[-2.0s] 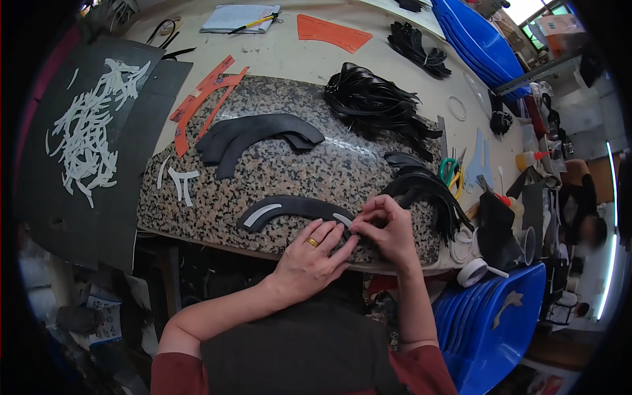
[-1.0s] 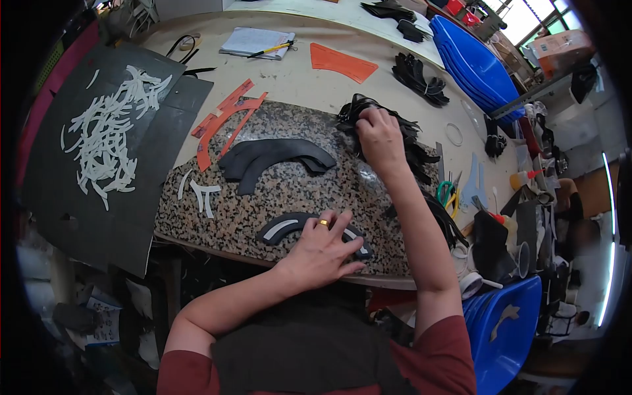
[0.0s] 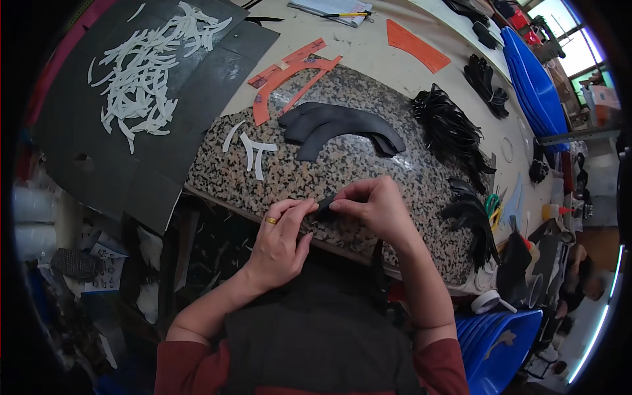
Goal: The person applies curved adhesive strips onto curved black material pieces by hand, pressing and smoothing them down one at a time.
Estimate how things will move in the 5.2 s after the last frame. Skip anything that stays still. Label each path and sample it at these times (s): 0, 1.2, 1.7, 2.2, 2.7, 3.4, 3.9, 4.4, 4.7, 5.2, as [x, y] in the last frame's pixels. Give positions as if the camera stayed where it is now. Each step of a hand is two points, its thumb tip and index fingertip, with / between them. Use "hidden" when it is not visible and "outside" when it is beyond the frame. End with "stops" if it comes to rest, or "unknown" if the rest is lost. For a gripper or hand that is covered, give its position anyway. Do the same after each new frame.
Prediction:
curved black material piece: [327, 200] [327, 200] [327, 200] [327, 200] [327, 200] [327, 200] [382, 202] [371, 207] [435, 210] hidden
narrow glossy black strip: [375, 247] [360, 204] [375, 209] [388, 214] [402, 221] [390, 213] [379, 210] [370, 215] [430, 211] hidden
left hand: [305, 235]/[310, 199] [327, 238]/[334, 206] [347, 245]/[359, 208] [373, 247]/[386, 212] [382, 254]/[402, 218] [375, 261]/[391, 227] [359, 227]/[368, 196] [335, 241]/[340, 193] [335, 237]/[339, 195] [333, 226]/[330, 192]
right hand: [335, 207]/[340, 205] [373, 205]/[379, 200] [401, 229]/[405, 226] [399, 242]/[412, 241] [409, 239]/[409, 245] [412, 218]/[429, 221] [406, 227]/[423, 226] [390, 220]/[401, 210] [454, 230]/[468, 210] [446, 190]/[453, 184]

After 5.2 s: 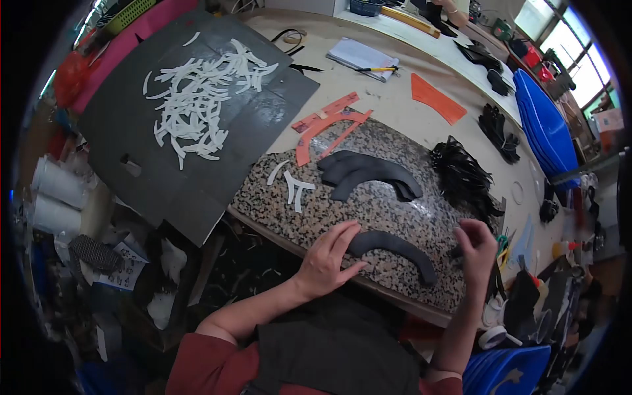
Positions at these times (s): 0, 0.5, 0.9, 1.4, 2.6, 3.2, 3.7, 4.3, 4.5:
curved white adhesive strip: [290, 189] [293, 189] [327, 209] [377, 238] [369, 240] stops
curved white adhesive strip: [302, 184] [302, 184] [302, 184] [302, 184] [302, 184] [294, 196] [412, 216] [435, 260] [431, 264]
curved white adhesive strip: [298, 199] [298, 199] [298, 199] [298, 199] [298, 199] [305, 204] [311, 208] stops
left hand: [357, 256]/[358, 226] [282, 195]/[287, 183] [289, 197]/[289, 188] [288, 182]/[289, 168] [354, 262]/[362, 246] [301, 230]/[301, 219] [298, 217]/[300, 209] [400, 282]/[415, 272] [412, 296]/[427, 280]
right hand: [455, 230]/[461, 224] [307, 194]/[300, 189] [305, 218]/[302, 208] [390, 237]/[390, 228] [385, 239]/[394, 232] [301, 202]/[303, 193] [401, 219]/[411, 217] [436, 263]/[437, 254] [432, 264]/[436, 250]

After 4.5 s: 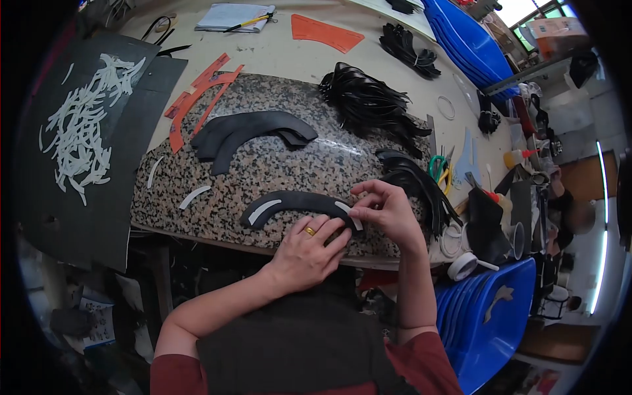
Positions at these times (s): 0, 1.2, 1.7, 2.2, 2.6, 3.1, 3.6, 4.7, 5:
narrow glossy black strip: hidden hidden [400, 103] [421, 224] [297, 210] [275, 207] [276, 212] [302, 205] [300, 205]
left hand: [339, 254]/[349, 232] [350, 263]/[359, 225] [354, 242]/[350, 220] [341, 230]/[345, 212] [229, 234]/[223, 213] [235, 246]/[226, 210] [245, 247]/[242, 220] [291, 249]/[286, 207] [309, 240]/[303, 200]
right hand: [350, 212]/[352, 194] [367, 162]/[371, 156] [395, 97]/[395, 87] [413, 165]/[413, 154] [275, 216]/[282, 208] [255, 210]/[267, 208] [260, 216]/[273, 211] [330, 210]/[336, 210] [335, 222]/[349, 219]

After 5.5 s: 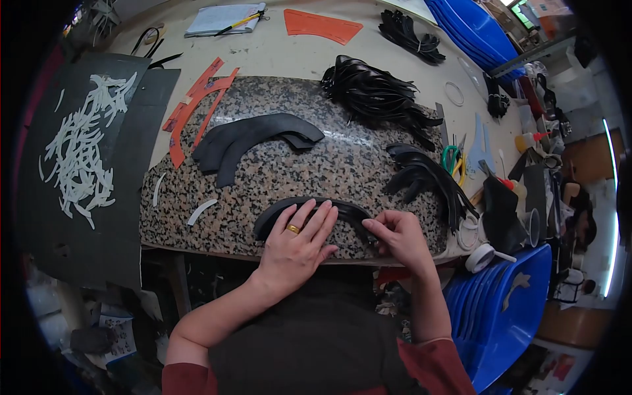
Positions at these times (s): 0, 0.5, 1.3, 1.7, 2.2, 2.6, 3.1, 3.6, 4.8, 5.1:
curved black material piece: [316, 200] [316, 200] [316, 200] [318, 202] [308, 211] [321, 213] [438, 161] hidden hidden hidden
curved black material piece: hidden hidden hidden hidden hidden hidden [331, 211] [325, 203] [294, 209] [294, 209]
narrow glossy black strip: [339, 210] [334, 211] [313, 215] [315, 216] [303, 225] [315, 229] hidden hidden hidden hidden
left hand: [333, 248]/[335, 211] [347, 252]/[353, 209] [306, 257]/[302, 217] [286, 250]/[279, 211] [275, 249]/[263, 212] [290, 248]/[300, 200] [293, 229]/[304, 198] [299, 229]/[298, 203] [354, 264]/[373, 229] [349, 279]/[372, 245]
right hand: [364, 223]/[370, 232] [364, 219]/[370, 234] [309, 209]/[335, 202] [344, 222]/[355, 208] [342, 228]/[346, 224] [338, 235]/[337, 233] [462, 191]/[469, 181] [368, 241]/[368, 227] [214, 208]/[216, 198] [238, 198]/[240, 191]

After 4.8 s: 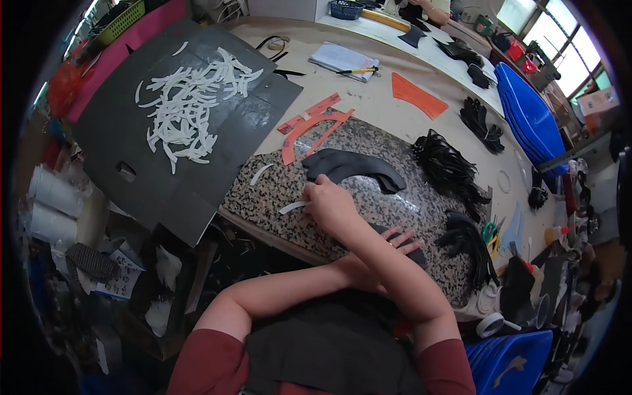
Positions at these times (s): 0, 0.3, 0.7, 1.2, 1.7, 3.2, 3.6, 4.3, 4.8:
curved white adhesive strip: [293, 206] [324, 201] [356, 239] [350, 234] stops
curved white adhesive strip: [260, 173] [260, 173] [260, 173] [260, 173] [260, 173] [255, 169] [256, 148] [261, 120] [261, 120]
bunch of white adhesive strips: hidden hidden hidden hidden hidden [187, 133] [171, 128] [265, 176] [289, 203]
left hand: [400, 289]/[424, 265] [393, 300]/[421, 275] [326, 260]/[331, 235] [330, 258]/[342, 241] [334, 254]/[340, 241] [191, 135]/[185, 133] [172, 124]/[174, 117] [263, 171]/[271, 170] [286, 205]/[283, 191]
right hand: [307, 209]/[311, 202] [343, 206]/[346, 201] [373, 235]/[372, 233] [366, 231]/[366, 228] [369, 231]/[380, 228] [259, 177]/[265, 176] [259, 150]/[262, 154] [280, 181]/[284, 167] [372, 189]/[374, 190]

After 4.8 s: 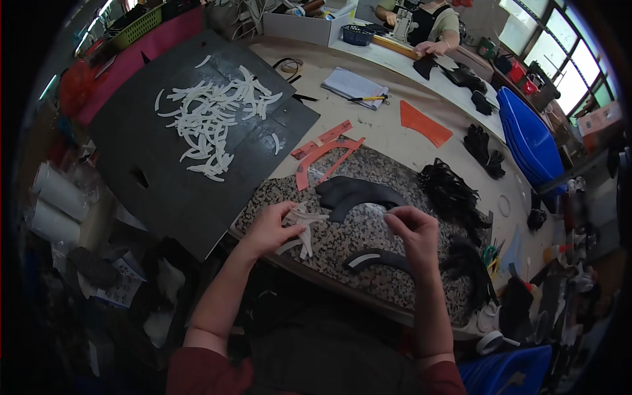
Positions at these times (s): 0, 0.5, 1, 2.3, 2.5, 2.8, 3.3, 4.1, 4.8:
narrow glossy black strip: hidden hidden hidden hidden hidden hidden hidden [471, 206] [401, 291]
bunch of white adhesive strips: [302, 225] [302, 212] [293, 216] stops
curved white adhesive strip: [386, 212] [447, 277] [444, 276] [418, 274] [420, 273] [423, 282] [423, 282] [423, 282] hidden
left hand: [302, 227]/[299, 214] [311, 212]/[311, 193] [407, 300]/[420, 287] [406, 311]/[423, 290] [407, 312]/[424, 290] [409, 310]/[429, 288] [420, 293]/[424, 273] [343, 272]/[344, 263] [340, 282]/[346, 246]
right hand: [385, 216]/[386, 217] [445, 277]/[447, 275] [444, 279]/[443, 273] [421, 279]/[429, 271] [422, 278]/[428, 271] [439, 264]/[441, 260] [454, 195]/[456, 191] [469, 195]/[470, 195] [367, 260]/[368, 261]

